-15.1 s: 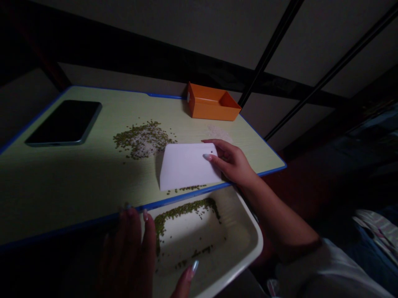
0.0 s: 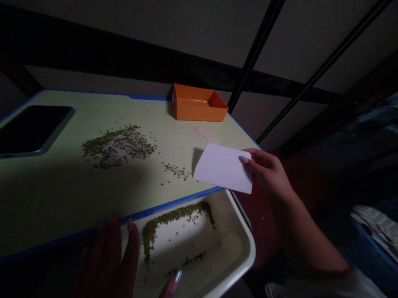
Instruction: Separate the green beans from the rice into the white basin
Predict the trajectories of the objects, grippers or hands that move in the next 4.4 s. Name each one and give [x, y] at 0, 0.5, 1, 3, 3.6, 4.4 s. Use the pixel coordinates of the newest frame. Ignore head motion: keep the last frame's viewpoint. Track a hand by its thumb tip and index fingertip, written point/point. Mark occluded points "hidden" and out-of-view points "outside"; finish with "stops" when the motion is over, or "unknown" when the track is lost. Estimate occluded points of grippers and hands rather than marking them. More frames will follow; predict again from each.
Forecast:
white plastic scraper: [225, 168] [218, 168] [216, 170] [184, 165] [182, 172] [176, 174]
small bunch of green beans: [177, 171] [177, 171] [177, 171] [176, 186] [175, 196] [176, 198]
right hand: [240, 158]/[237, 156] [235, 160]/[233, 158] [233, 161]/[232, 158] [200, 157]/[200, 154] [197, 160]/[194, 153] [192, 160]/[188, 144]

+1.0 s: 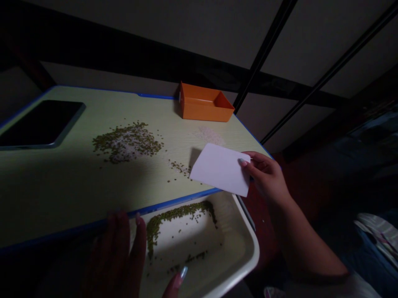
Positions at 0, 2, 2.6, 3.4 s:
white plastic scraper: [221, 169] [190, 163] [189, 169] [182, 172]
small bunch of green beans: [181, 169] [182, 184] [181, 193] [181, 195]
left hand: [167, 267]/[144, 224] [155, 273]/[129, 231] stops
right hand: [240, 161]/[238, 158] [207, 155]/[206, 152] [204, 159]/[200, 151] [198, 158]/[195, 142]

